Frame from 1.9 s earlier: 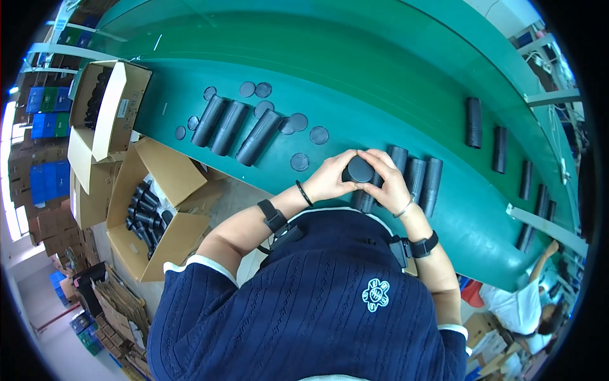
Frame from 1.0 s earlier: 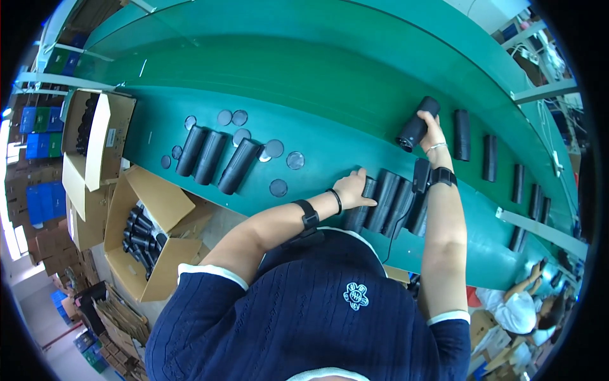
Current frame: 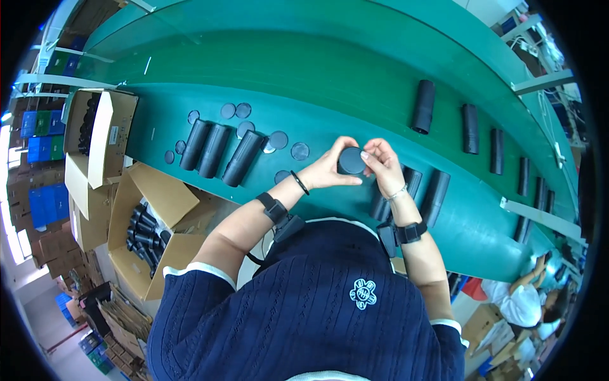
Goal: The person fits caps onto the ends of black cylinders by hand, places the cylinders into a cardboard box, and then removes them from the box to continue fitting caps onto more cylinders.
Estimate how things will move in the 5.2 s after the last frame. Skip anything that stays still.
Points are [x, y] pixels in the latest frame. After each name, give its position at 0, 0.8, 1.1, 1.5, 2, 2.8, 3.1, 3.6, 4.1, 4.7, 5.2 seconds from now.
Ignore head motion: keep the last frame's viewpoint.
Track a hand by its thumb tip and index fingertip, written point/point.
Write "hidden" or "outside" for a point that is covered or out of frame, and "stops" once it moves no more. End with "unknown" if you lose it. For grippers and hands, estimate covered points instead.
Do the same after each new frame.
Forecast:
black cylinder: [350, 162] [402, 88] [365, 122] [346, 148] [333, 166] [339, 183] [313, 199] [284, 215] [281, 218] [249, 221] [238, 219]
round black cap: [352, 160] [360, 118] [362, 100] [354, 134] [352, 145] [355, 176] [338, 192] [310, 202] [309, 206] [254, 169] [254, 169]
left hand: [357, 178]/[358, 145] [374, 126]/[369, 121] [357, 103]/[367, 99] [355, 145]/[361, 128] [358, 163]/[359, 134] [362, 190]/[359, 168] [344, 206]/[340, 182] [323, 214]/[315, 191] [321, 218]/[315, 194] [290, 212]/[283, 188] [285, 199]/[290, 181]
right hand: [364, 154]/[365, 150] [394, 128]/[412, 103] [379, 147]/[388, 127] [364, 142]/[361, 127] [359, 156]/[362, 134] [365, 175]/[362, 160] [351, 195]/[345, 178] [326, 198]/[320, 186] [323, 207]/[319, 194] [303, 153]/[300, 149] [302, 170]/[303, 168]

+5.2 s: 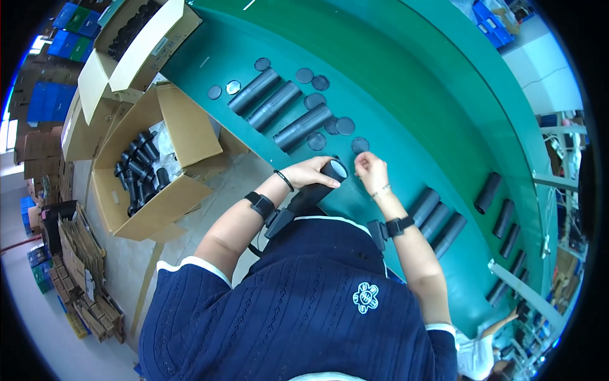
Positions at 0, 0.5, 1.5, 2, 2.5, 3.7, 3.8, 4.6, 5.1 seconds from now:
black cylinder: [318, 187] [319, 183] [393, 201] [405, 219] [408, 208] [411, 208] [410, 209] [404, 207] [404, 203]
round black cap: [337, 162] [337, 162] [433, 198] [425, 204] [416, 208] [418, 207] [418, 208] hidden hidden
left hand: [340, 186]/[345, 170] [335, 174]/[336, 160] [391, 211]/[404, 186] [398, 225]/[416, 203] [398, 220]/[414, 194] [410, 220]/[412, 202] [409, 220]/[412, 202] [402, 217]/[411, 189] [409, 201]/[415, 179]
right hand: [355, 165]/[356, 163] [344, 157]/[347, 140] [443, 208]/[438, 181] [437, 210]/[423, 186] [410, 220]/[419, 193] [408, 223]/[417, 198] [407, 223]/[417, 199] [408, 204]/[405, 194] [407, 201]/[411, 183]

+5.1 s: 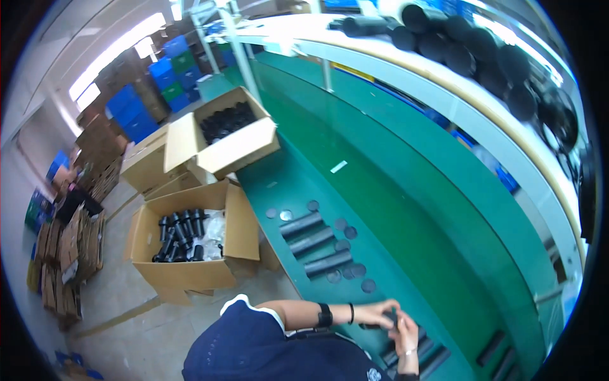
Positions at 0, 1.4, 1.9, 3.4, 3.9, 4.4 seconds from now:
black cylinder: [383, 320] [471, 311] stops
black cylinder: [398, 349] [411, 315] [396, 314] [359, 315] [357, 316] [344, 300]
round black cap: hidden [408, 316] [399, 312] [366, 319] [369, 321] [376, 309]
left hand: [392, 324]/[401, 307] [400, 326]/[407, 308] [394, 316]/[406, 301] [357, 333]/[363, 315] [355, 336]/[363, 318] [348, 316]/[358, 299]
right hand: [392, 324]/[399, 311] [407, 321]/[410, 311] [399, 316]/[405, 305] [371, 326]/[370, 314] [372, 325]/[369, 316] [382, 290]/[384, 285]

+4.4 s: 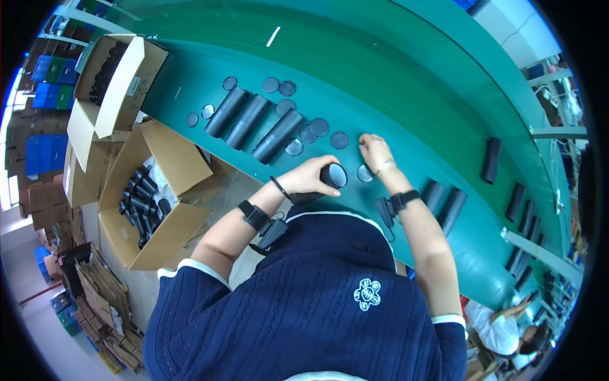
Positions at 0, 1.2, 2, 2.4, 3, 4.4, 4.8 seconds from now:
black cylinder: [319, 185] [354, 181] [357, 187] [355, 188] [354, 187] [353, 187] [349, 188]
round black cap: [340, 140] [400, 177] [374, 183] [373, 183] [370, 182] stops
left hand: [337, 195]/[339, 168] [365, 195]/[370, 164] [375, 201]/[375, 173] [374, 195]/[374, 175] [373, 199]/[374, 173] stops
right hand: [363, 145]/[362, 139] [412, 183]/[402, 158] [375, 198]/[375, 173] [371, 201]/[375, 173] [376, 200]/[372, 170] [370, 201]/[370, 173] [365, 203]/[364, 176]

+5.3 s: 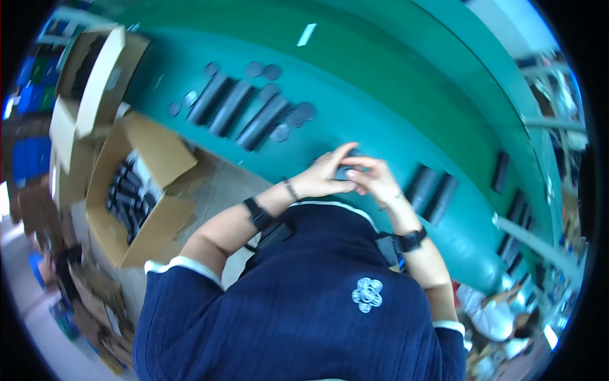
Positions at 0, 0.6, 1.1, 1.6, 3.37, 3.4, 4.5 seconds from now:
black cylinder: [343, 169] [448, 162] [476, 148] [491, 166] stops
black cylinder: [420, 190] [420, 190] [408, 190] [412, 181] [363, 189] [363, 189] [313, 174]
round black cap: hidden hidden hidden [409, 181] [375, 191] [375, 191] [352, 158]
left hand: [352, 187]/[355, 145] [395, 117]/[394, 122] [410, 186]/[411, 151] [403, 196]/[415, 167] [371, 206]/[370, 182] [369, 205]/[369, 181] [338, 177]/[339, 153]
right hand: [347, 174]/[341, 163] [407, 181]/[425, 157] [455, 155]/[473, 154] [422, 179]/[417, 170] [381, 196]/[378, 179] [380, 196]/[377, 180] [352, 170]/[352, 146]

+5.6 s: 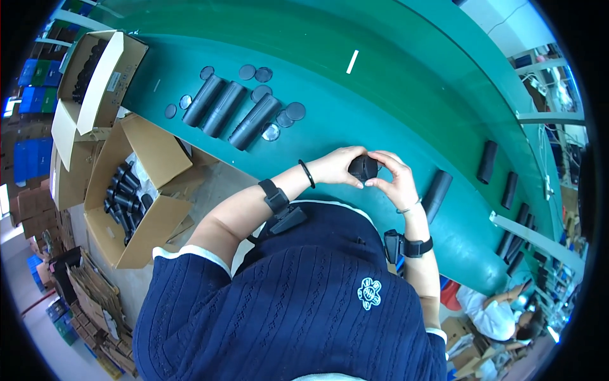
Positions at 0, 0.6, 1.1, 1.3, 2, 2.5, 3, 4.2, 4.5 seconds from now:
black cylinder: [359, 169] [350, 170] [341, 167] [340, 169] [413, 145] [504, 158] stops
black cylinder: [436, 195] [436, 195] [436, 195] [436, 195] [436, 195] [436, 195] [374, 171] [417, 115] [456, 126]
round black cap: [365, 159] [365, 159] [365, 159] [365, 159] [365, 159] [365, 159] [365, 159] [365, 159] [352, 138]
left hand: [360, 189]/[368, 159] [368, 188]/[367, 162] [366, 184]/[365, 165] [361, 183]/[364, 156] [374, 116]/[378, 112] [369, 148]/[371, 148] [377, 194]/[382, 159] [359, 149]/[364, 137] [344, 171]/[347, 144]
right hand: [368, 185]/[371, 154] [366, 187]/[369, 159] [361, 187]/[363, 160] [362, 176]/[361, 159] [377, 173]/[391, 141] [453, 166]/[470, 164] [384, 192]/[390, 159] [414, 154]/[425, 138] [448, 143]/[466, 145]

